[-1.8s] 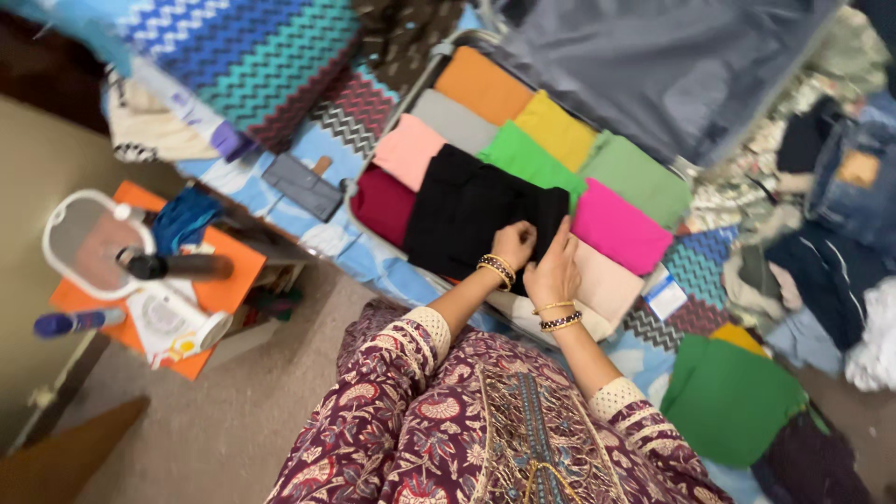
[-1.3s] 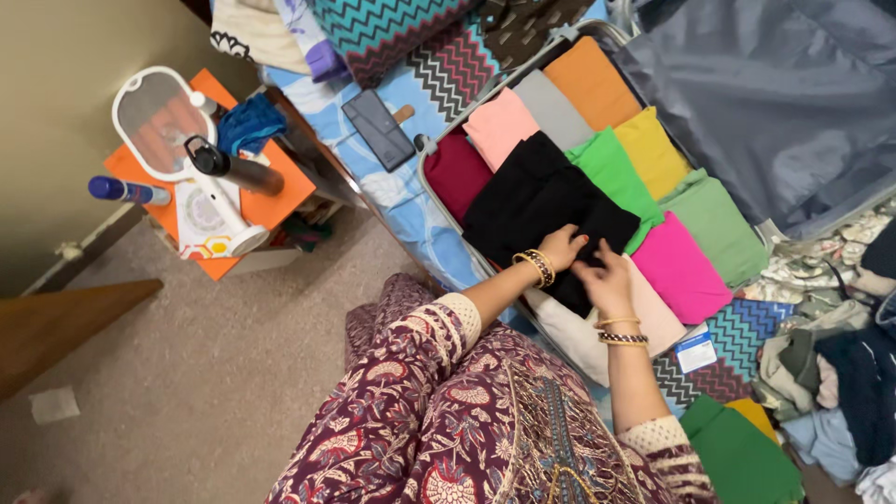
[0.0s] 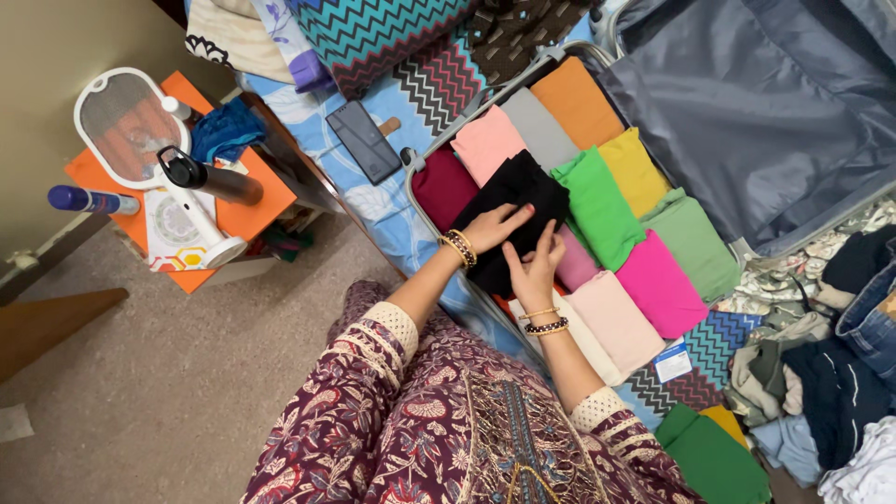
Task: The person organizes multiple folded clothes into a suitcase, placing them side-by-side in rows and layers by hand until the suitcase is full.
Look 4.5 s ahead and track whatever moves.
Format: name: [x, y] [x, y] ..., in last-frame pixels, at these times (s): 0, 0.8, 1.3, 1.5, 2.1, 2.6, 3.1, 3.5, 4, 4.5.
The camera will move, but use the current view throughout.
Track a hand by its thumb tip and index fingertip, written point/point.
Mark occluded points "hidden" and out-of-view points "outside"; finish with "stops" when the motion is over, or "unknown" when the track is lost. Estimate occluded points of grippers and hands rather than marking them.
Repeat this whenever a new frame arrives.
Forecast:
black folded garment: [511, 217] [509, 218] [511, 219] [505, 250] [492, 304] [502, 293] [541, 228] [582, 125] [567, 127] [565, 127]
left hand: [524, 207]/[519, 215] [499, 225]/[474, 197] [492, 225]/[482, 198] [504, 255]/[475, 195] [478, 280]/[468, 259] [477, 264]/[464, 248] [510, 202]/[500, 181] [546, 108]/[535, 81] [524, 116]/[516, 96] [564, 138]/[562, 83]
right hand: [506, 249]/[559, 221] [489, 240]/[537, 217] [497, 241]/[548, 200] [512, 272]/[539, 214] [511, 337]/[513, 285] [522, 344]/[545, 302] [549, 274]/[579, 250] [585, 169]/[618, 153] [574, 156]/[598, 151] [559, 178]/[576, 172]

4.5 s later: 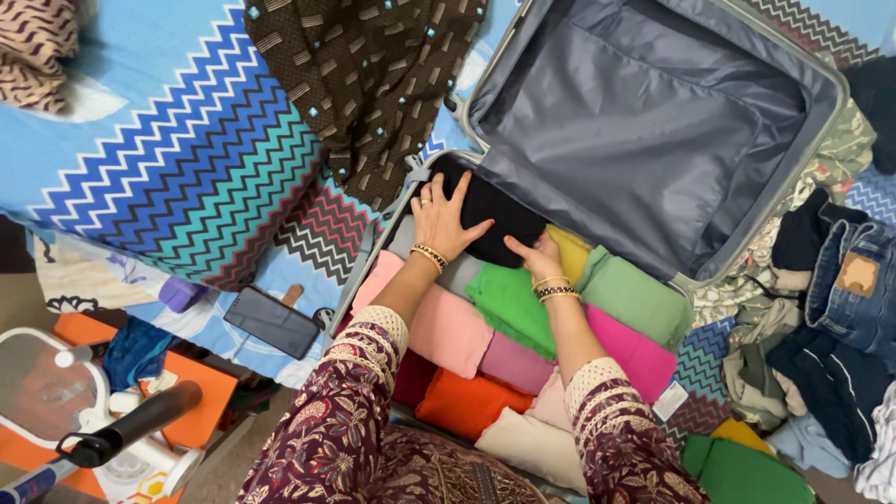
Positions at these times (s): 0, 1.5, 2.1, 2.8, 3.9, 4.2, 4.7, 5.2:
black folded garment: [487, 214] [479, 207] [470, 193] stops
dark green drawstring trousers: [742, 476] [742, 476] [742, 476] [742, 476] outside outside [563, 361] [545, 369]
left hand: [491, 221]/[466, 169] [479, 232]/[489, 192] [474, 239]/[485, 204] [486, 422]/[514, 388] [478, 425]/[491, 385] [493, 430]/[502, 400] [455, 327]/[496, 328] [461, 342]/[478, 328]
right hand: [505, 241]/[520, 221] [488, 300]/[503, 267] [492, 300]/[509, 266] [642, 480]/[642, 477] outside outside [621, 383]/[628, 346] [485, 393]/[499, 353]

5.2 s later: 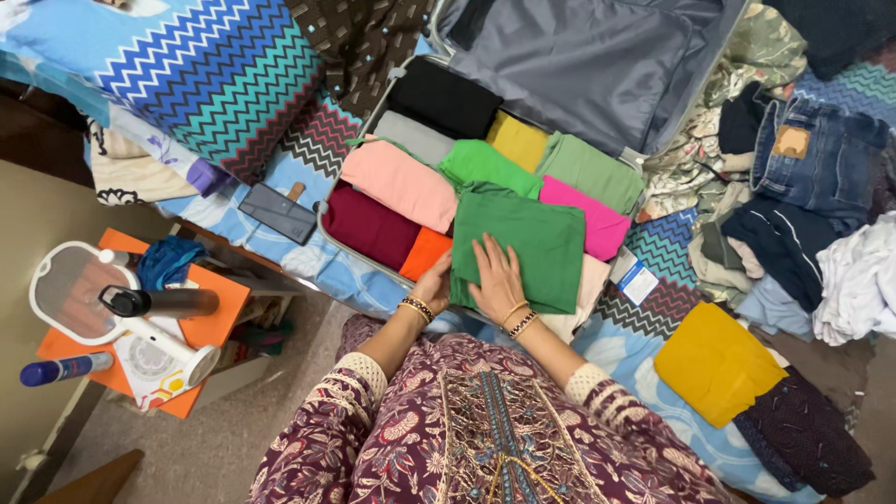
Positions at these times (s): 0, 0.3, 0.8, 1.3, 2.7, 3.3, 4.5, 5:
dark green drawstring trousers: [518, 252] [520, 253] [534, 260] [576, 269] [574, 274] [563, 269] [513, 268] [516, 267]
left hand: [449, 255]/[464, 247] [459, 258]/[468, 246] [451, 227]/[467, 197] [404, 198]/[402, 193] [563, 278]/[553, 260] [574, 298]/[561, 294] [475, 262]/[446, 238] [477, 272]/[477, 257]
right hand: [469, 284]/[476, 237] [488, 264]/[485, 229] [605, 257]/[603, 252] [683, 298]/[685, 283] [670, 300]/[675, 285] [652, 294]/[658, 282] [559, 278]/[583, 272] [561, 273]/[567, 264]

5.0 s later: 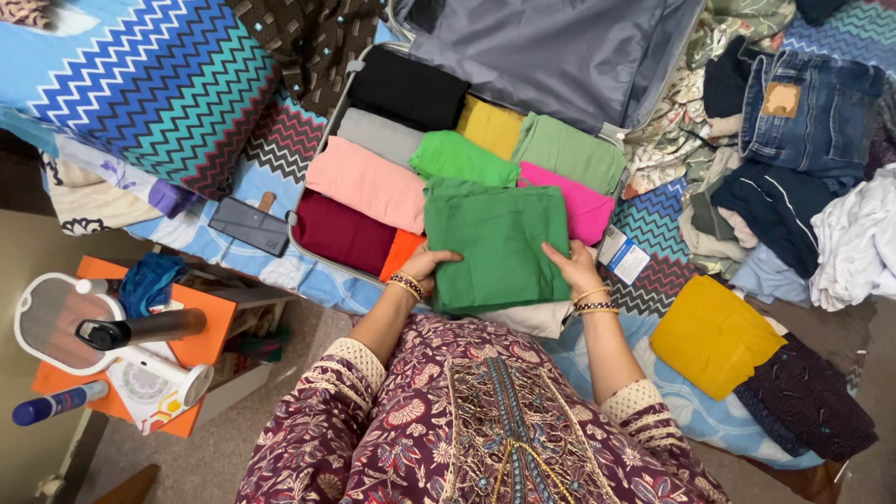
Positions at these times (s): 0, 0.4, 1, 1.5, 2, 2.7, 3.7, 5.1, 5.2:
dark green drawstring trousers: [497, 248] [495, 253] [500, 251] [496, 252] [470, 249] [485, 248] [500, 259] [527, 277] [531, 280]
left hand: [458, 257]/[458, 240] [470, 272]/[467, 239] [458, 250]/[437, 219] [506, 273]/[512, 238] [486, 278]/[486, 243] [464, 253]/[463, 251] [452, 242]/[492, 245] [524, 287]/[528, 271] [529, 293]/[527, 275]
right hand: [545, 249]/[551, 239] [528, 260]/[558, 227] [535, 254]/[556, 224] [533, 257]/[550, 232] [493, 287]/[492, 257] [509, 261]/[528, 226] [502, 288]/[484, 253] [554, 253]/[539, 240] [567, 265]/[549, 238]

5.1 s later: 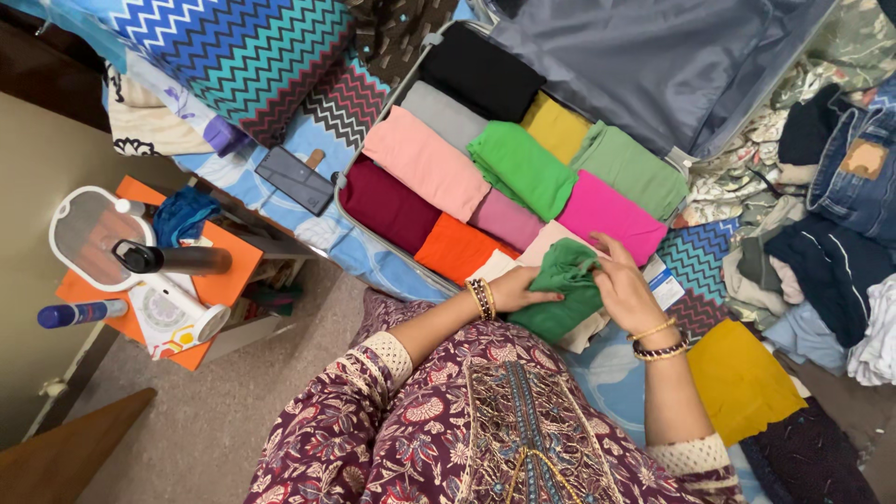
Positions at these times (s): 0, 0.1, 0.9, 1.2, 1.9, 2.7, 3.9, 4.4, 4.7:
dark green drawstring trousers: [563, 291] [566, 295] [559, 320] [547, 318] [559, 272] [565, 151] [559, 146] [572, 143] [578, 127]
left hand: [557, 301]/[563, 285] [561, 308]/[561, 289] [542, 320]/[547, 293] [491, 321]/[510, 282] [518, 248]/[515, 220] [529, 122]/[553, 96] [547, 166]/[558, 128] [555, 153]/[567, 121] [556, 202]/[564, 170]
right hand: [598, 274]/[585, 257] [608, 288]/[593, 256] [564, 323]/[578, 299] [564, 321]/[573, 306] [590, 282]/[598, 269] [588, 164]/[606, 166] [579, 160]/[587, 161] [585, 154]/[605, 142] [607, 209]/[616, 199]

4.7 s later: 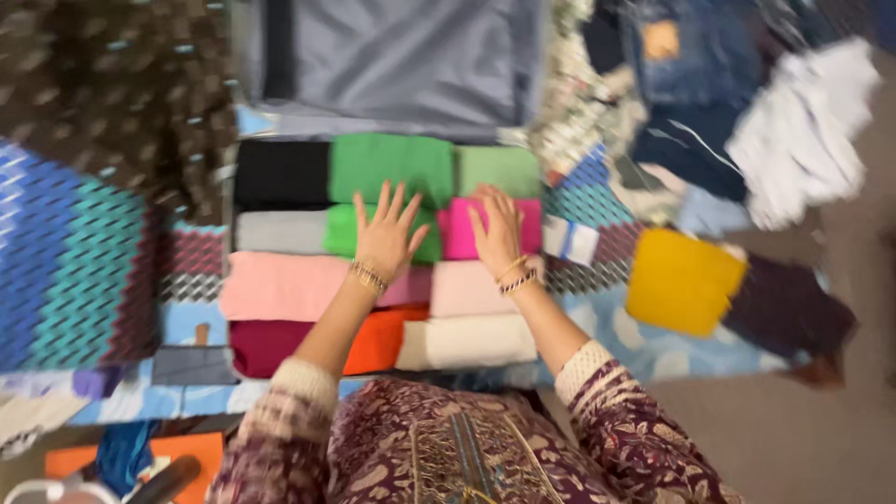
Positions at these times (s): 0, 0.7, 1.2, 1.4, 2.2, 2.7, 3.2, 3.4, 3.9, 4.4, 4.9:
mustard yellow folded garment: [683, 281] [683, 281] [701, 279] [704, 266] [451, 369] [422, 412] [424, 382] [432, 357] [409, 360] [330, 389] [368, 356]
left hand: [425, 229]/[415, 195] [457, 340]/[463, 319] [428, 374]/[426, 355] [424, 384]/[423, 366] [325, 397]/[377, 364] [375, 448]/[368, 388] [375, 403]/[370, 357] [389, 369]/[391, 327] [416, 365]/[395, 315] [311, 377]/[343, 346] [335, 363]/[355, 341]
right hand: [471, 211]/[474, 197] [630, 336]/[623, 333] [701, 278]/[675, 287] [692, 260]/[690, 241] [527, 370]/[500, 336] [479, 409]/[467, 371] [474, 379]/[465, 339] [472, 371]/[464, 318] [412, 399]/[412, 336] [375, 442]/[347, 400] [409, 370]/[409, 337]

